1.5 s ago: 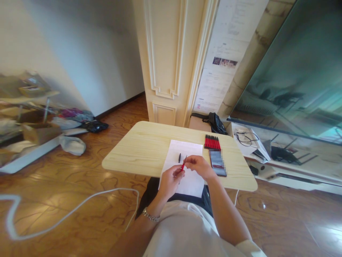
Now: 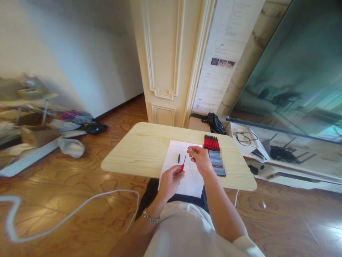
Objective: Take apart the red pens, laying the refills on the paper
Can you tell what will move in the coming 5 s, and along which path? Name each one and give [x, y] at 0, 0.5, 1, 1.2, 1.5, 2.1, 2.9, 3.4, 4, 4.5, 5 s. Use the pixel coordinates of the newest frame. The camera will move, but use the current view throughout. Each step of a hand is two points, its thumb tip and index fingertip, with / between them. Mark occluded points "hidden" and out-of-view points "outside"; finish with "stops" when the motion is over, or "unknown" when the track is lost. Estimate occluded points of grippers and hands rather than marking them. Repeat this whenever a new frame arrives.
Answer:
red pen barrel with refill: [182, 168] [181, 169] [181, 169] [182, 169] [182, 169] [182, 169] [178, 168] [176, 167] [179, 168] [179, 169] [181, 176]
black pen grip section: [179, 158] [179, 158] [179, 158] [179, 158] [179, 158] [179, 158] [179, 158] [181, 158] [185, 150] [181, 160] [183, 162]
right hand: [190, 150]/[188, 150] [188, 150]/[187, 150] [187, 152]/[186, 152] [187, 152]/[186, 152] [187, 152]/[186, 152] [187, 153]/[186, 153] [183, 160]/[181, 158] [180, 154]/[182, 157] [187, 145]/[188, 145] [183, 154]/[184, 154] [185, 159]/[184, 158]

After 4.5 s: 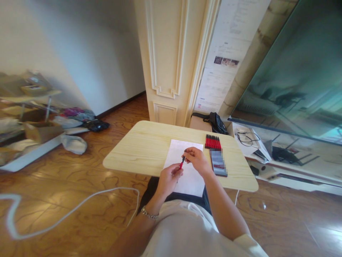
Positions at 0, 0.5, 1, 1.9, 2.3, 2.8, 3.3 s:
red pen barrel with refill: [181, 168] [182, 175] stops
left hand: [183, 170]/[184, 166] [185, 174]/[187, 172] stops
right hand: [185, 153]/[185, 153] [187, 158]/[186, 157] [184, 159]/[183, 159] [183, 157]/[188, 161] [187, 157]/[184, 157] stops

